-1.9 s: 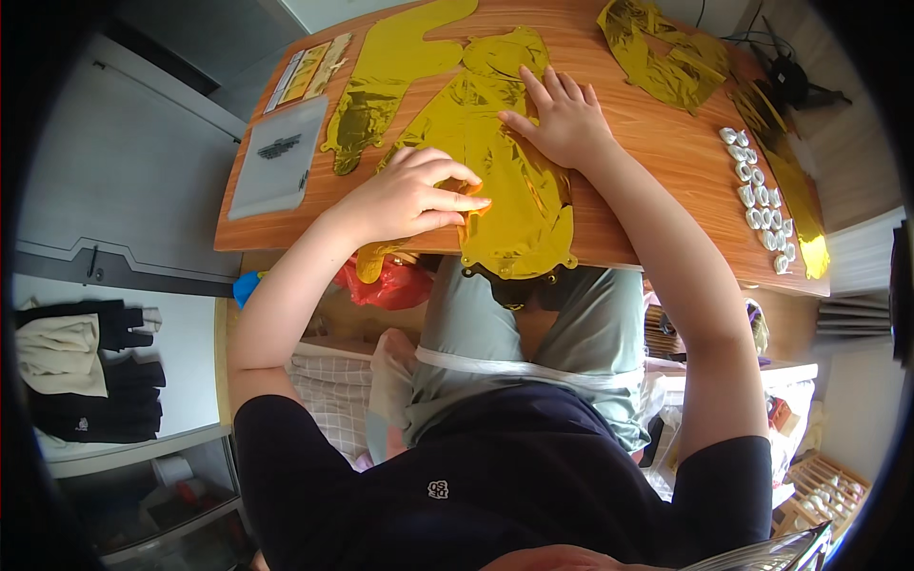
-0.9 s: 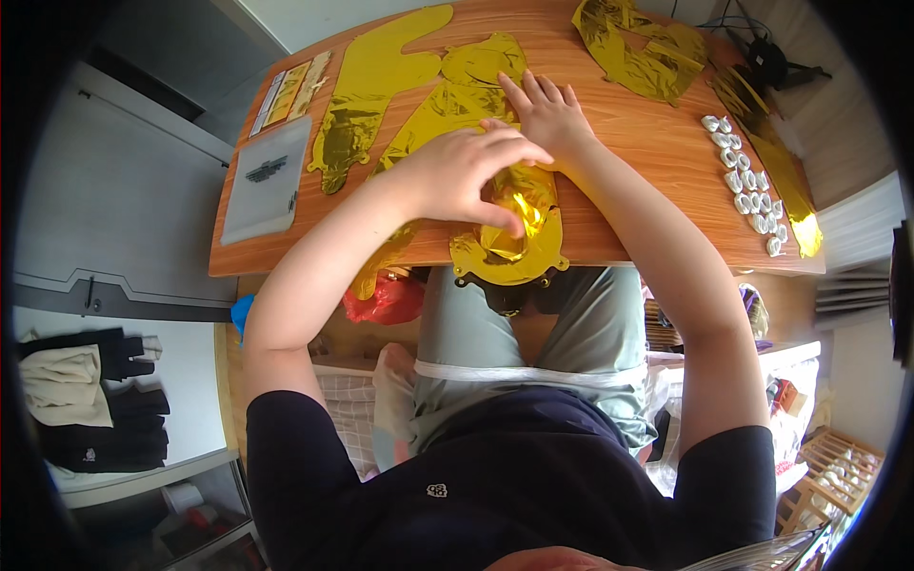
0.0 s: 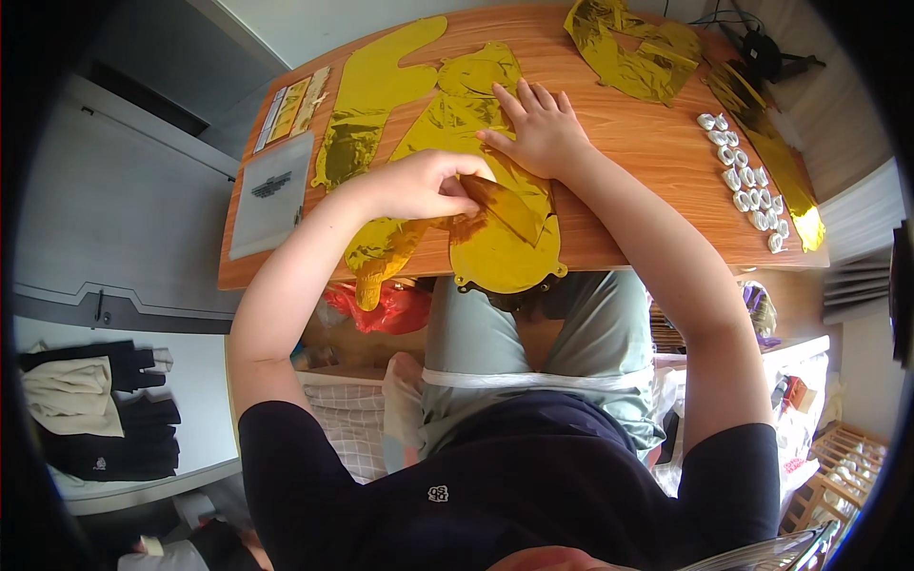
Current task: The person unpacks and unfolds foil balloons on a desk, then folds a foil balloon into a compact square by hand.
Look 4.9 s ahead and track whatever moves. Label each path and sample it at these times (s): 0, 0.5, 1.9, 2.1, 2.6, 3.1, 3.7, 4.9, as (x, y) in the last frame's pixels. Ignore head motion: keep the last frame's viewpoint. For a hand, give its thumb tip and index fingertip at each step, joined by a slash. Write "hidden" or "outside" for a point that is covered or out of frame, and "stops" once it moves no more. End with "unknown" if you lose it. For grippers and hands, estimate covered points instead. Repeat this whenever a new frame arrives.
gold foil letter balloon with red sticker: (488, 166) (494, 176) (470, 171) (466, 172) (467, 167) (471, 160) (483, 164) (492, 170)
left hand: (477, 202)/(487, 191) (518, 204)/(517, 192) (476, 274)/(486, 255) (497, 283)/(486, 264) (497, 240)/(510, 213) (493, 242)/(484, 188) (483, 266)/(488, 184) (479, 267)/(481, 170)

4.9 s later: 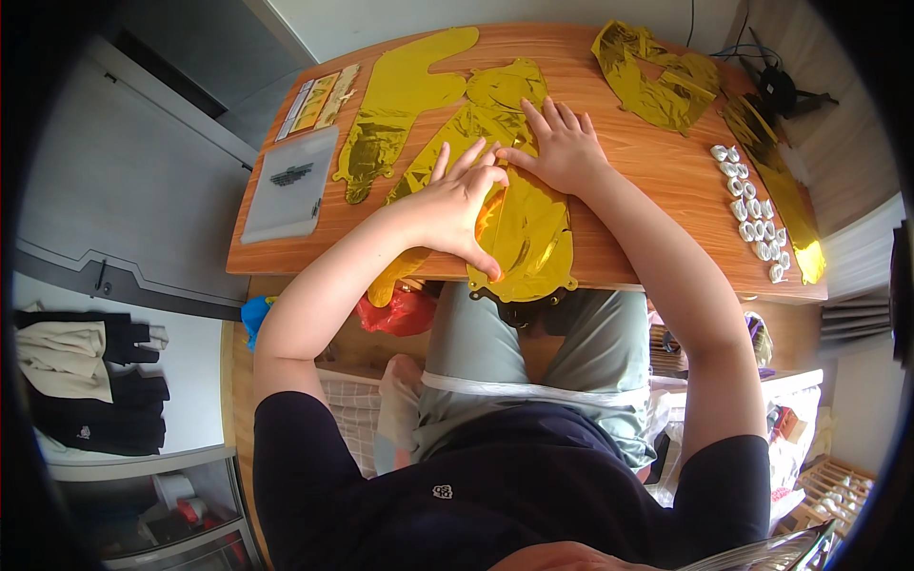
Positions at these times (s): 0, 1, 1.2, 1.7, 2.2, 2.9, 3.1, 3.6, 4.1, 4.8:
gold foil letter balloon with red sticker: (511, 181) (483, 180) (490, 178) (515, 179) (518, 172) (523, 174) (523, 174) (527, 177) (511, 166) (514, 162)
left hand: (491, 275)/(501, 181) (370, 282)/(388, 282) (391, 268)/(394, 251) (488, 204)/(502, 196) (503, 202)/(491, 127) (504, 201)/(502, 131) (506, 203)/(508, 137) (511, 205)/(512, 137) (504, 190)/(517, 134) (492, 161)/(486, 105)
right hand: (502, 154)/(528, 97) (502, 159)/(528, 99) (504, 160)/(529, 100) (536, 145)/(526, 106) (539, 148)/(543, 119) (541, 147)/(542, 124) (543, 151)/(541, 125) (542, 144)/(539, 116) (511, 228)/(481, 215) (501, 241)/(474, 228)

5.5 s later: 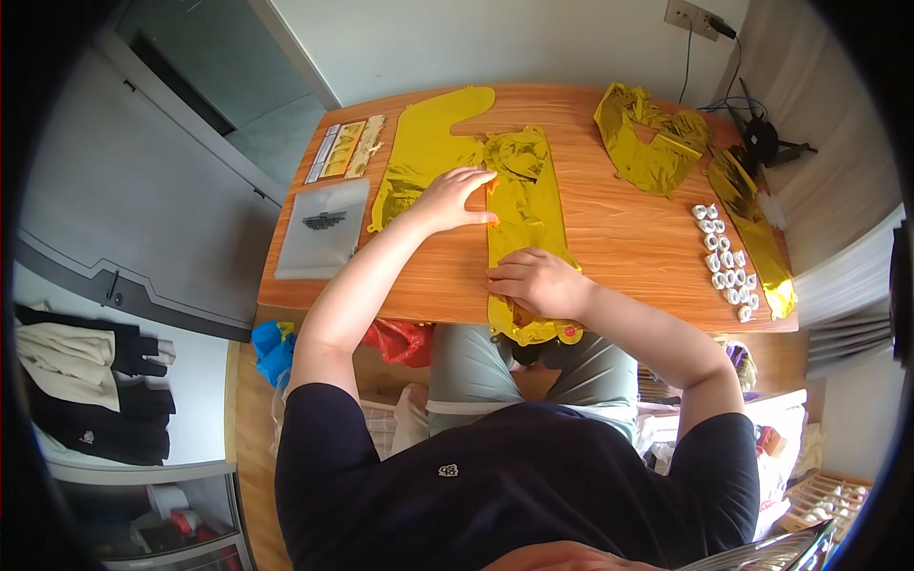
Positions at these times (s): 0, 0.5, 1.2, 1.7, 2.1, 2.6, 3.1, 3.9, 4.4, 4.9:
left hand: (494, 216)/(492, 173) (496, 151)/(482, 156) (487, 202)/(490, 174) (487, 229)/(489, 170) (494, 221)/(489, 158) (531, 253)/(539, 206) (537, 252)/(541, 204) unknown
right hand: (513, 299)/(494, 286) (514, 299)/(496, 285) (511, 298)/(494, 286) (511, 299)/(493, 288) (512, 300)/(493, 287) (517, 313)/(497, 299) (570, 243)/(564, 227) (562, 268)/(560, 228) (589, 292)/(570, 277) (549, 289)/(532, 275)

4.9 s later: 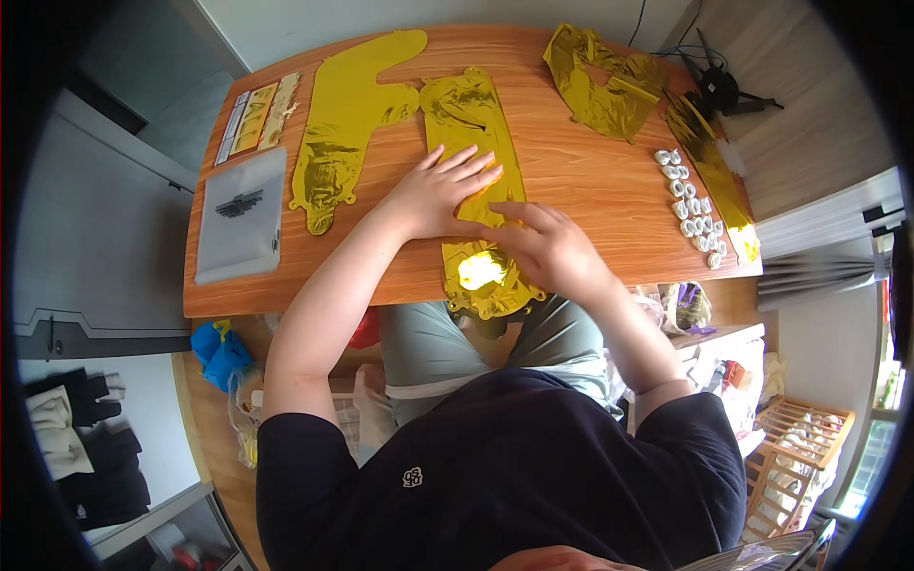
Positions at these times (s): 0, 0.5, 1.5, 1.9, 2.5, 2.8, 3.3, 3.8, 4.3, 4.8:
gold foil letter balloon with red sticker: (483, 197) (480, 198) (483, 199) (486, 199) (482, 198) (481, 198) (480, 200) (483, 196) (498, 218) (511, 234)
right hand: (511, 250)/(491, 236) (501, 258)/(501, 224) (523, 265)/(502, 232) (502, 266)/(495, 225) (501, 272)/(499, 214) (507, 254)/(510, 221) (505, 283)/(507, 199) (542, 248)/(528, 226) (560, 296)/(539, 261) (553, 303)/(528, 286)

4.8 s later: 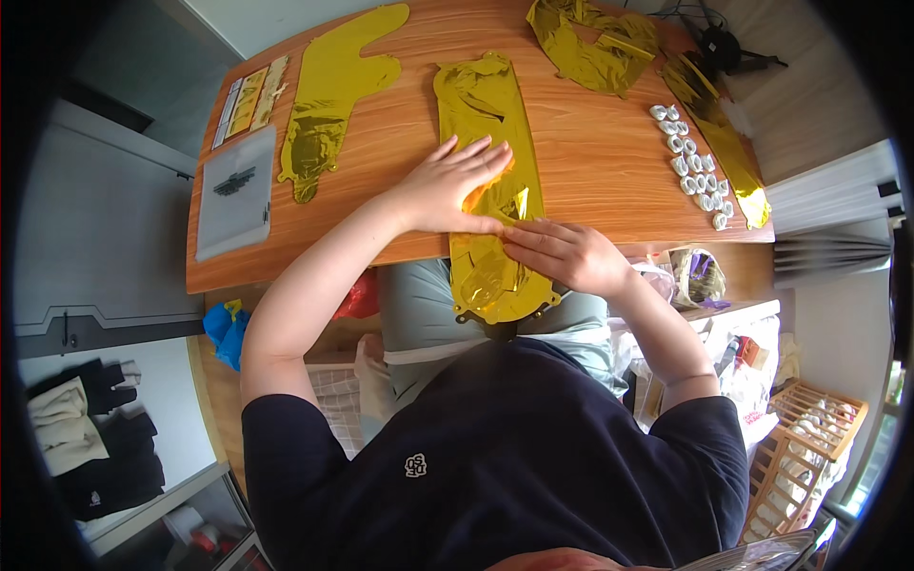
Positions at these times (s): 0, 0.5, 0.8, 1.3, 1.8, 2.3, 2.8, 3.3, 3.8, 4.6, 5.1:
gold foil letter balloon with red sticker: (496, 193) (497, 196) (496, 201) (496, 200) (497, 197) (490, 160) stops
left hand: (497, 226)/(507, 149) (463, 282)/(494, 224) (471, 256)/(498, 230) (465, 257)/(499, 233) (461, 260)/(502, 232) (470, 246)/(452, 205) (463, 231)/(441, 186) (462, 228)/(445, 191) (495, 279)/(492, 238) (512, 277)/(504, 235) (510, 278)/(504, 236)
right hand: (542, 263)/(513, 244) (545, 276)/(519, 255) (548, 276)/(525, 256) (555, 265)/(537, 249) (539, 267)/(521, 248) (523, 214)/(532, 215) (517, 197)/(519, 190) (515, 195)/(522, 185) (520, 195)/(521, 179) (553, 222)/(556, 184) (565, 247)/(550, 228)

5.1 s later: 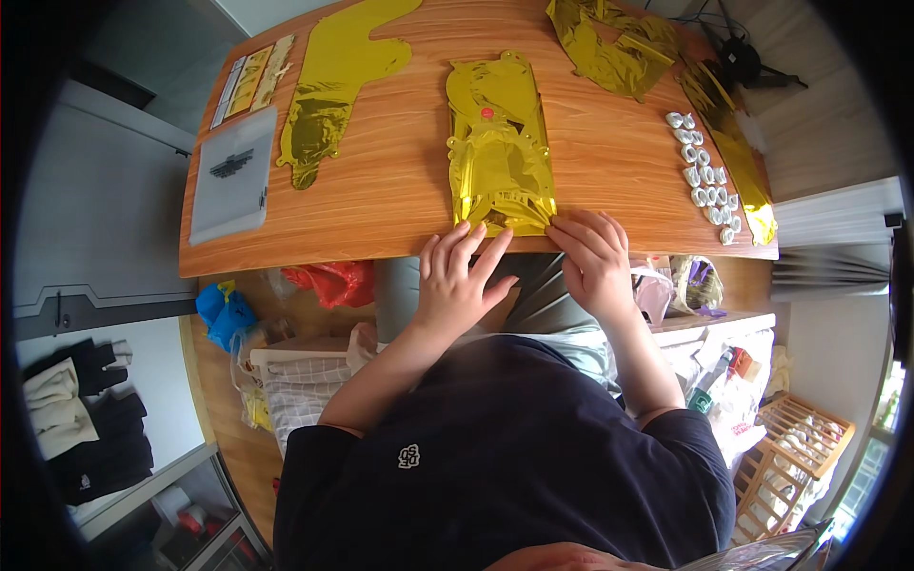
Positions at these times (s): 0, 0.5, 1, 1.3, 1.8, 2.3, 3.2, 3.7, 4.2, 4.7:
gold foil letter balloon with red sticker: (500, 147) (510, 164) (513, 173) (514, 173) (513, 179) (510, 187) stops
left hand: (511, 277)/(509, 235) (467, 266)/(480, 255) (471, 275)/(488, 266) (474, 273)/(481, 198) (457, 256)/(495, 198) (444, 249)/(487, 194) (447, 251)/(488, 204) (451, 253)/(487, 205) (461, 246)/(488, 206) (450, 246)/(487, 203)
right hand: (571, 249)/(557, 229) (564, 264)/(562, 254) (566, 274)/(569, 266) (563, 268)/(569, 219) (567, 245)/(552, 195) (571, 250)/(550, 206) (563, 252)/(541, 206) (562, 251)/(537, 205) (552, 241)/(534, 219) (548, 239)/(528, 211)

